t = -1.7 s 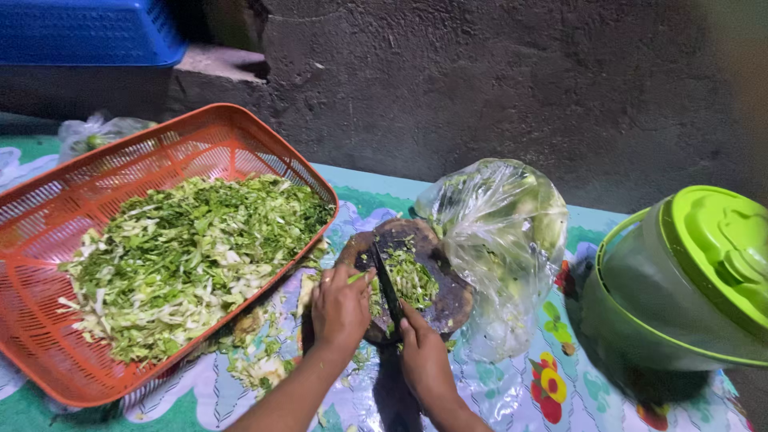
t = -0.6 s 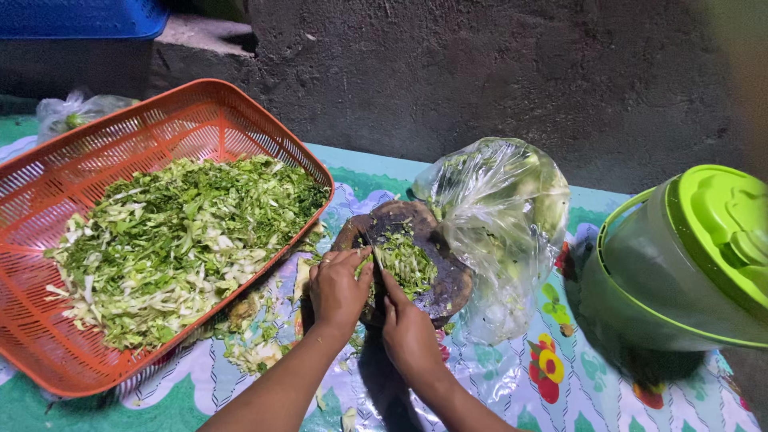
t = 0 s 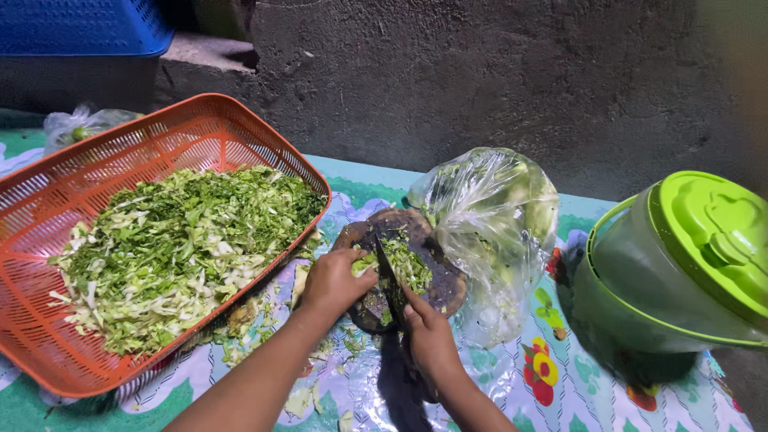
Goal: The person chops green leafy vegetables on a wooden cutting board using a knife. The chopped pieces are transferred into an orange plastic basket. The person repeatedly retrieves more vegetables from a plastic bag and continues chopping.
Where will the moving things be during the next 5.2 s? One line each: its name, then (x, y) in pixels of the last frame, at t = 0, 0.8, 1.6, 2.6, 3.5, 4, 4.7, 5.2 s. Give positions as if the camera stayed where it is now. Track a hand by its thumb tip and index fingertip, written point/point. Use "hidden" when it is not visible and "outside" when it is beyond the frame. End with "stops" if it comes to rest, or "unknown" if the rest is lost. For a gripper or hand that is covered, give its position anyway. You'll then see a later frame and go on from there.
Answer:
black kitchen knife: (391, 283) (380, 287) (374, 282) (383, 280) (383, 280) (377, 288) (372, 273) (378, 291)
bunch of pale green leaves: (364, 264) (352, 288) (341, 284) (355, 270) stops
left hand: (372, 276)/(362, 255) (355, 269)/(360, 259) (332, 303)/(332, 280) (365, 280)/(346, 264) (345, 261)/(333, 248) (362, 287)/(348, 262) (356, 280)/(354, 269) (349, 281)/(351, 271)
right hand: (406, 307)/(405, 286) (398, 318)/(396, 292) (393, 309)/(393, 286) (400, 310)/(401, 288) (399, 313)/(400, 291) (394, 320)/(393, 294) (382, 309)/(382, 282) (391, 335)/(390, 302)

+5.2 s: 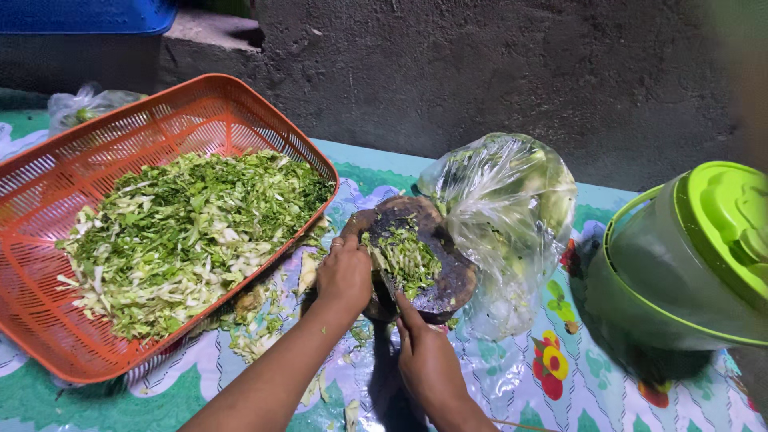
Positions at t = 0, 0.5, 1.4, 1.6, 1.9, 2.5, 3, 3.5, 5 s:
black kitchen knife: (388, 281) (380, 267) (380, 266) (388, 269) (396, 279) (386, 284) (389, 265) (383, 272) (380, 271)
left hand: (357, 270)/(360, 260) (360, 271)/(362, 260) (353, 273)/(359, 264) (361, 279)/(361, 242) (364, 283)/(372, 248) (361, 269)/(362, 259) stops
right hand: (400, 325)/(399, 293) (393, 312)/(393, 281) (398, 296)/(394, 277) (399, 277)/(395, 261) (414, 307)/(409, 294) (401, 316)/(402, 297) (401, 287)/(399, 274) (401, 307)/(402, 291) (397, 304)/(397, 288)

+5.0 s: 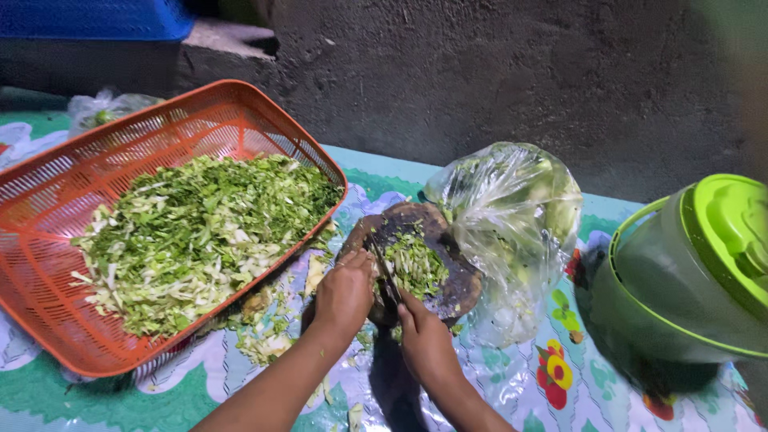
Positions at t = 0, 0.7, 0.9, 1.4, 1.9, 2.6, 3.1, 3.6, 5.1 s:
black kitchen knife: (386, 276) (378, 259) (381, 257) (386, 288) (386, 267) (399, 285) (394, 262) (401, 296) (385, 259)
bunch of pale green leaves: (373, 276) (373, 276) (374, 273) (372, 281) (375, 274) (381, 270) (382, 263) (381, 268) (373, 268)
right hand: (403, 309)/(403, 293) (390, 284)/(389, 272) (396, 275)/(394, 267) (404, 322)/(404, 305) (396, 281)/(394, 273) (415, 321)/(412, 288) (404, 277)/(400, 253) (420, 332)/(416, 304) (397, 274)/(395, 252)

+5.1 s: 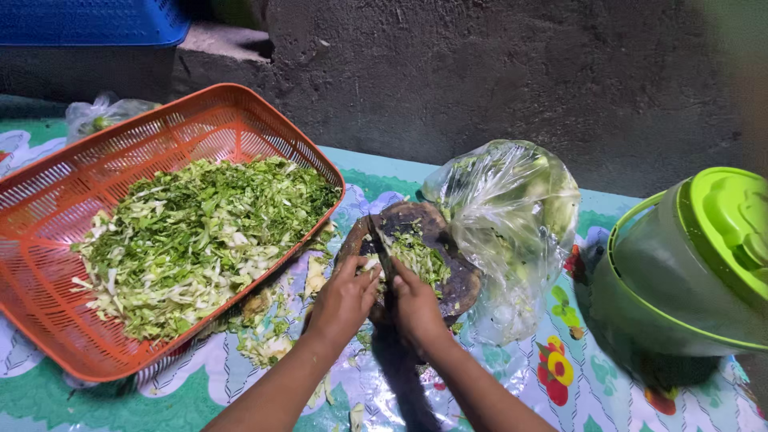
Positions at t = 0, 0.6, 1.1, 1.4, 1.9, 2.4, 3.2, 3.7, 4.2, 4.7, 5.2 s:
black kitchen knife: (384, 259) (389, 289) (386, 280) (385, 287) (387, 273) (382, 277) (392, 281) (384, 292) (390, 273) (392, 292) (388, 265)
right hand: (396, 274)/(393, 253) (403, 327)/(401, 298) (400, 310)/(396, 284) (396, 325)/(395, 295) (400, 295)/(398, 275) (392, 320)/(391, 290) (409, 313)/(407, 287) (400, 331)/(396, 297) (411, 300)/(406, 285) (409, 327)/(405, 299) (399, 292)/(396, 271)

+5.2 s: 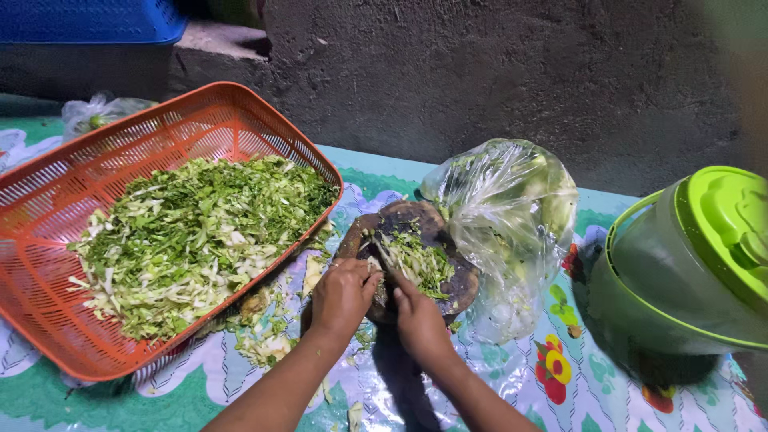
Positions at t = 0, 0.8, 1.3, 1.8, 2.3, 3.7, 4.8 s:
black kitchen knife: (388, 264) (387, 285) (390, 281) (388, 292) (382, 265) (387, 283) (388, 285)
right hand: (398, 291)/(395, 270) (404, 314)/(401, 293) (407, 310)/(405, 295) (406, 323)/(403, 302) (394, 292)/(394, 279) (402, 309)/(403, 297) (404, 304)/(403, 296)

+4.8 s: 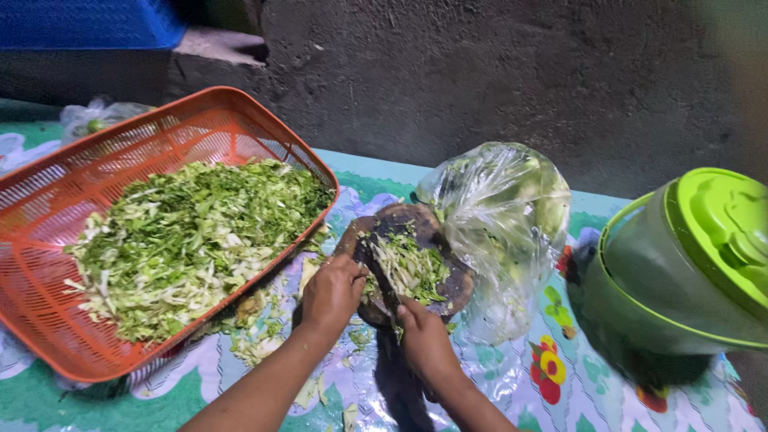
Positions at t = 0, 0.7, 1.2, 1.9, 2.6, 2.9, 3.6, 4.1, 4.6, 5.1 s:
black kitchen knife: (385, 286) (381, 297) (384, 272) (454, 280) (416, 286) (390, 257) (374, 226) (431, 270) (416, 288) (427, 285)
small pile of chopped greens: (412, 265) (412, 265) (412, 265) (415, 265) (396, 263) (360, 242) (219, 199) stops
left hand: (362, 282)/(364, 274) (363, 283)/(361, 276) (364, 286)/(360, 284) (420, 302)/(385, 239) (401, 279)/(389, 246) (372, 251)/(353, 220) (320, 241)/(311, 208) (361, 276)/(363, 253) (392, 289)/(384, 254) (388, 301)/(374, 266)
right hand: (401, 305)/(400, 297) (396, 327)/(395, 305) (400, 288)/(393, 287) (474, 302)/(471, 298) (423, 295)/(414, 297) (395, 266)/(391, 267) (384, 246)/(383, 231) (451, 297)/(444, 282) (431, 309)/(417, 306) (445, 311)/(433, 309)

